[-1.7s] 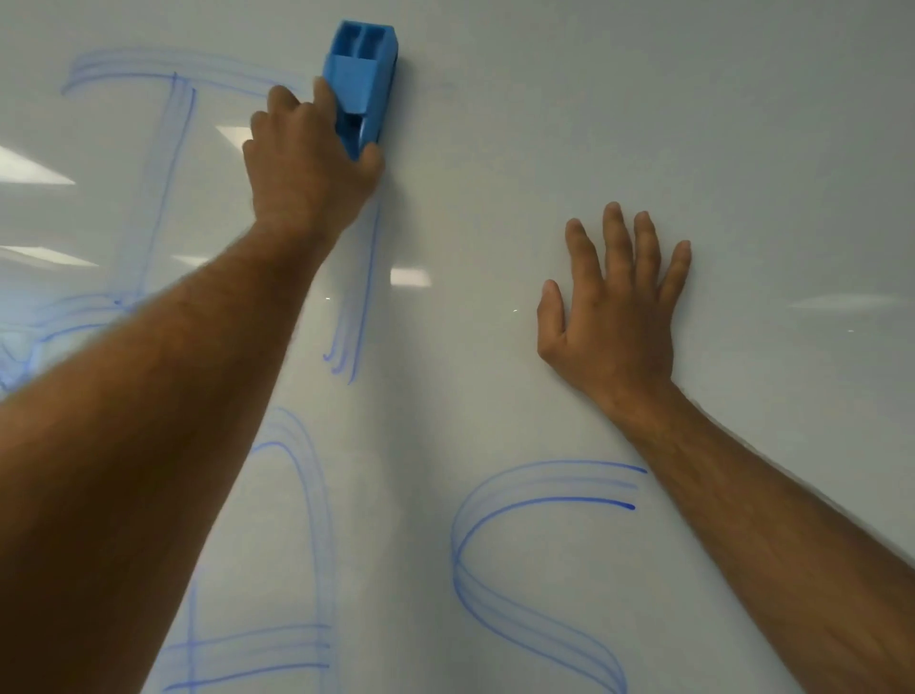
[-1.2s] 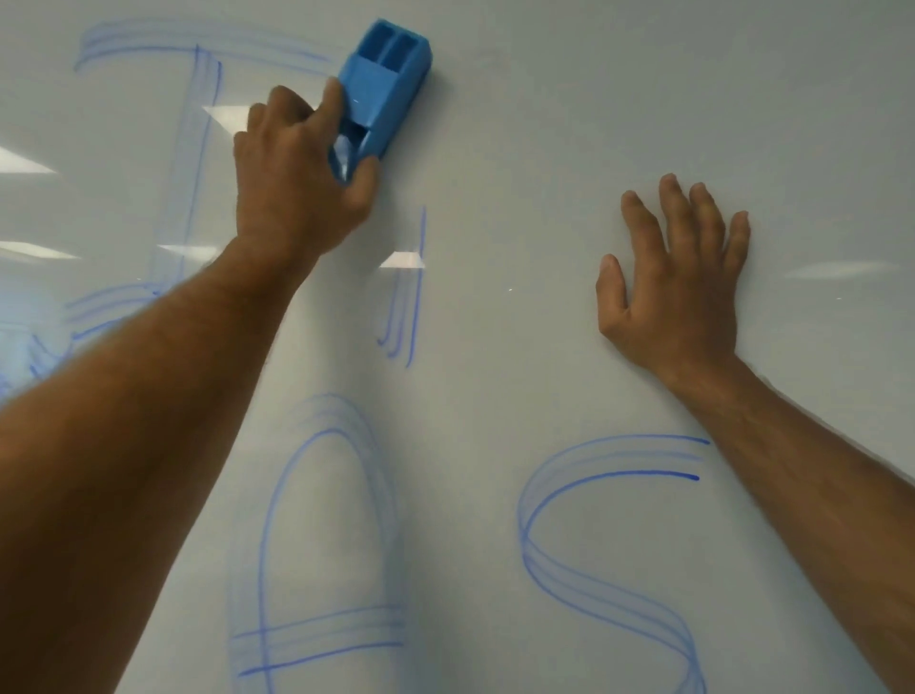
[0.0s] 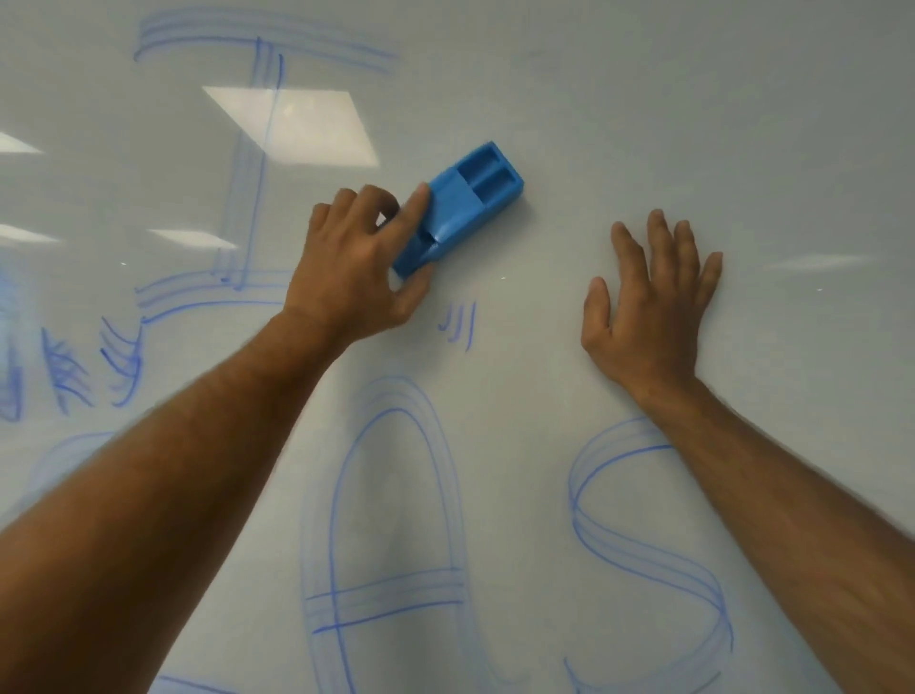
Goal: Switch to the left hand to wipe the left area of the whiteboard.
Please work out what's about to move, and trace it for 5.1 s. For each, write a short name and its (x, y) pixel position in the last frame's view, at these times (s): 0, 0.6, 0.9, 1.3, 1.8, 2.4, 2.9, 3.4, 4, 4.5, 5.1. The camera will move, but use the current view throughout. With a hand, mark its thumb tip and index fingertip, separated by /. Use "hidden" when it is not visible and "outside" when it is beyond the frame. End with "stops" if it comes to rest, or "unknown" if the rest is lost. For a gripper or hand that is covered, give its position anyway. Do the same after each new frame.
blue whiteboard eraser: (456, 206) (443, 217) (485, 250) (468, 239) (499, 351) (470, 244) (535, 332) (601, 414) (691, 465) (735, 517) (728, 455)
left hand: (421, 258)/(412, 183) (405, 265)/(399, 191) (445, 294)/(463, 226) (417, 261)/(425, 189) (443, 339)/(489, 295) (431, 286)/(428, 217) (482, 344)/(501, 281) (545, 412)/(585, 364) (628, 455)/(678, 414) (673, 513)/(720, 473) (674, 481)/(711, 436)
right hand: (604, 283)/(628, 229) (606, 286)/(630, 232) (606, 285)/(630, 233) (606, 286)/(630, 233) (607, 286)/(631, 233) (611, 288)/(636, 236) (674, 289)/(721, 239) (724, 313)/(764, 257) (787, 325)/(828, 262) (791, 328)/(829, 266) (790, 333)/(831, 274)

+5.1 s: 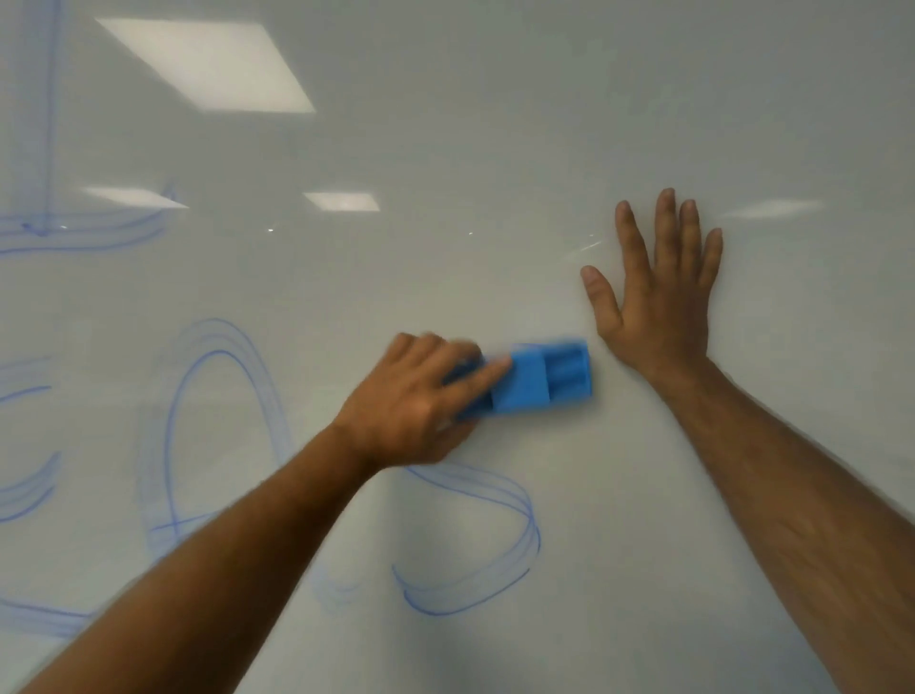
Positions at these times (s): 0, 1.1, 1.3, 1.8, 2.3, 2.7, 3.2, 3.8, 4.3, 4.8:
blue whiteboard eraser: (520, 379) (508, 312) (535, 441) (517, 358) (484, 329) (496, 607) (501, 445) (529, 611) (526, 443) (504, 350)
left hand: (476, 406)/(503, 362) (464, 346)/(475, 285) (480, 429)/(526, 395) (472, 387)/(499, 336) (445, 363)/(452, 303) (452, 593)/(492, 580) (461, 475)/(479, 433) (495, 593)/(530, 583) (478, 459)/(507, 422) (457, 380)/(466, 327)

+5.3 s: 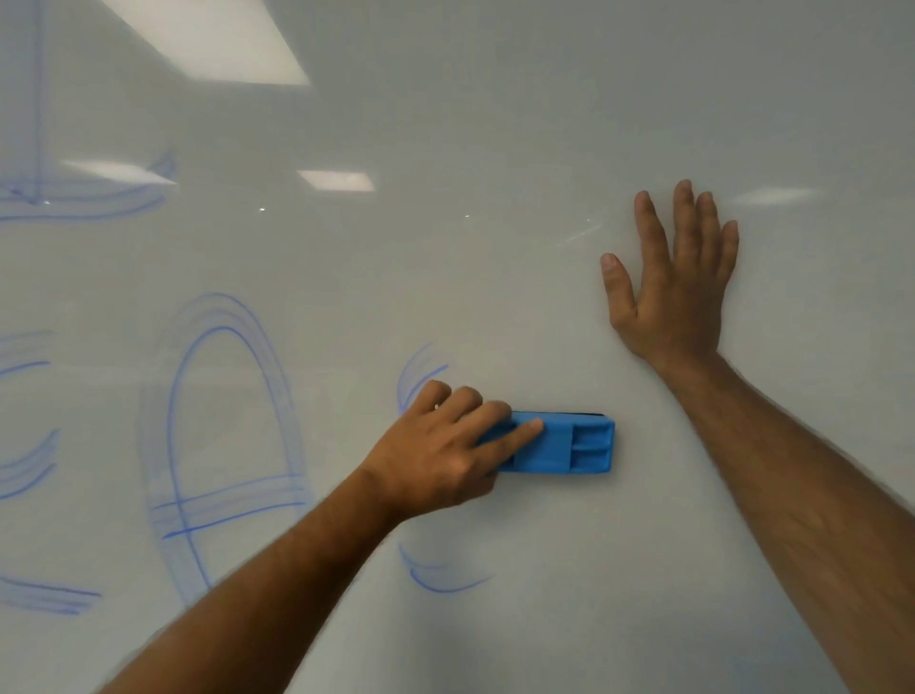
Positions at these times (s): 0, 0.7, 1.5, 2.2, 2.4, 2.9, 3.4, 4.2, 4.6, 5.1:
blue whiteboard eraser: (542, 442) (482, 452) (463, 504) (445, 531) (441, 620) (461, 525) (467, 628) (424, 603) (358, 410) (107, 132)
left hand: (491, 436)/(527, 407) (433, 444)/(468, 419) (416, 473)/(454, 456) (402, 528)/(435, 503) (405, 610)/(438, 602) (419, 536)/(450, 511) (439, 610)/(472, 609) (392, 590)/(424, 582) (314, 423)/(334, 382) (93, 192)/(27, 115)
right hand: (617, 254)/(654, 196) (602, 265)/(649, 203) (589, 291)/(641, 232) (558, 331)/(613, 274) (555, 336)/(610, 281) (557, 336)/(610, 281) (557, 338)/(607, 283) (557, 337)/(607, 284) (514, 327)/(554, 269) (360, 242)/(388, 174)

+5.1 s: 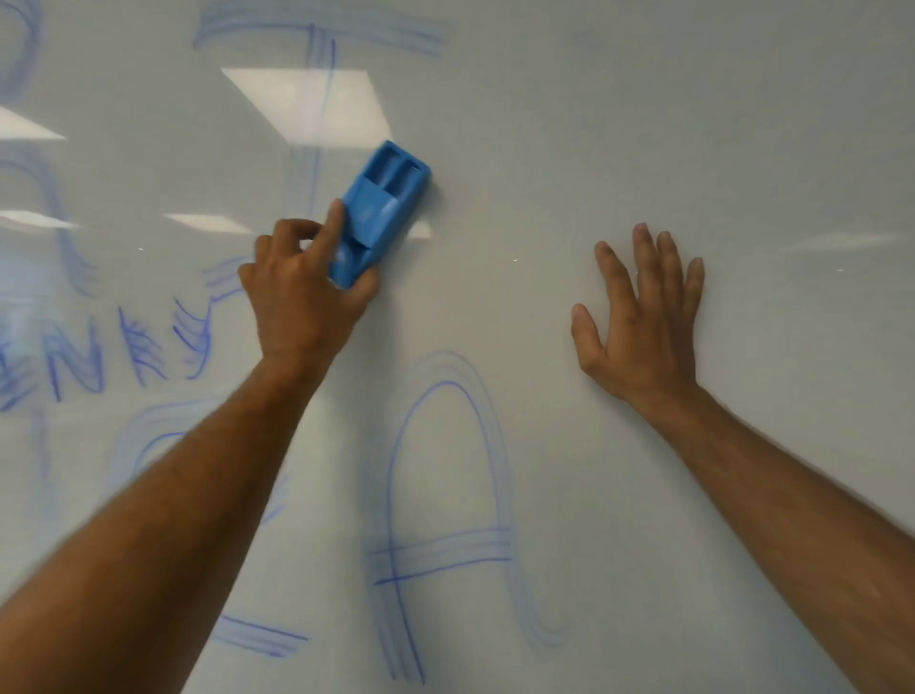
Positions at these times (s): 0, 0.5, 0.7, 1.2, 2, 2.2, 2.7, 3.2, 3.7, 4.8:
blue whiteboard eraser: (375, 212) (412, 259) (306, 151) (278, 182) (185, 204) (257, 286) (228, 213) (248, 103) (360, 120) (445, 46)
left hand: (355, 262)/(318, 200) (380, 295)/(377, 231) (310, 210)/(266, 152) (266, 236)/(228, 174) (187, 263)/(150, 202) (231, 323)/(224, 264) (215, 262)/(189, 195) (246, 157)/(203, 91) (331, 176)/(320, 109) (411, 93)/(401, 17)
right hand: (580, 305)/(607, 244) (517, 268)/(529, 211) (517, 265)/(530, 210) (497, 241)/(518, 196) (461, 229)/(487, 182) (462, 228)/(487, 182) (459, 228)/(487, 181) (447, 221)/(476, 171) stops

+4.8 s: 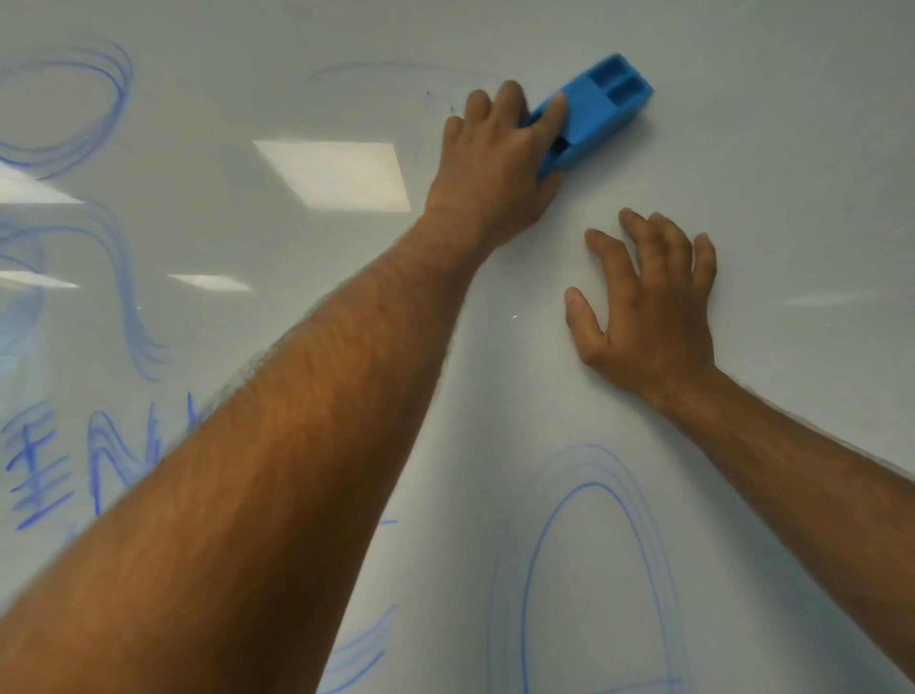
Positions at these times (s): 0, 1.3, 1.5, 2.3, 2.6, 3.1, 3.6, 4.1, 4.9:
blue whiteboard eraser: (588, 112) (707, 96) (751, 108) (467, 51) (342, 67) (405, 133) (321, 108) (437, 123) (326, 149)
left hand: (544, 158)/(537, 83) (673, 138)/(678, 62) (705, 145)/(723, 67) (455, 105)/(428, 36) (337, 121)/(292, 63) (388, 191)/(364, 128) (333, 158)/(287, 98) (417, 174)/(399, 110) (308, 206)/(289, 142)

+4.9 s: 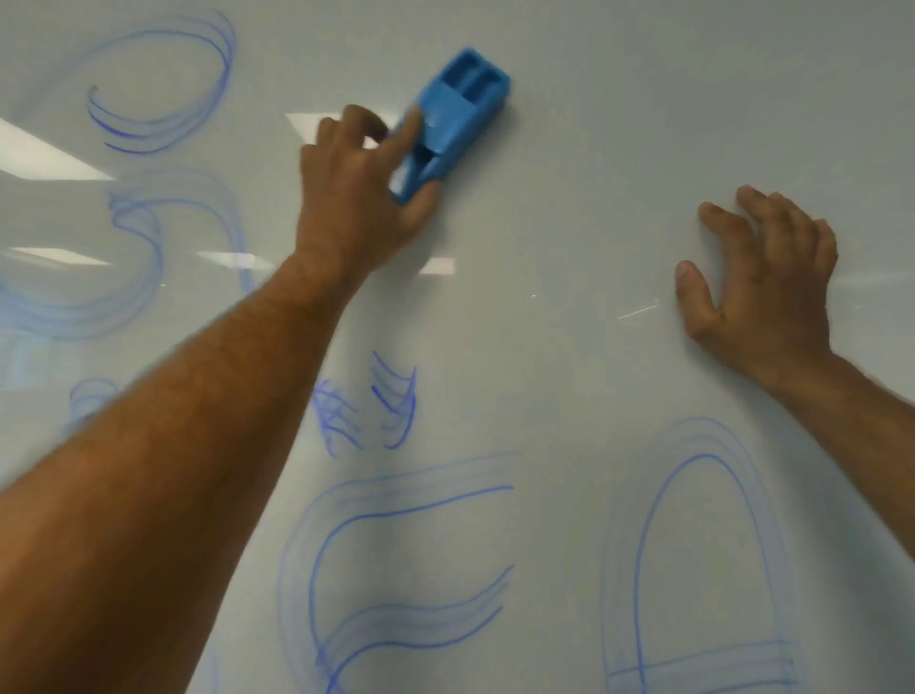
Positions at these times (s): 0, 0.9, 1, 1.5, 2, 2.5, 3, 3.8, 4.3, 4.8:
blue whiteboard eraser: (448, 120) (216, 143) (282, 179) (94, 143) (234, 230) (254, 261) (236, 215) (252, 315) (67, 157) (71, 96)
left hand: (426, 178)/(408, 112) (232, 207)/(198, 150) (272, 238)/(249, 178) (97, 192)/(55, 138) (207, 275)/(205, 214) (221, 310)/(228, 252) (210, 268)/(200, 208) (203, 340)/(217, 288) (66, 213)/(35, 155) (58, 147)/(34, 86)
right hand: (688, 266)/(717, 211) (514, 252)/(541, 194) (482, 248)/(511, 189) (420, 232)/(449, 175) (424, 229)/(453, 175) (425, 229)/(455, 175) (422, 229)/(453, 177) (412, 230)/(444, 178) (305, 221)/(335, 165) (300, 218)/(336, 164)

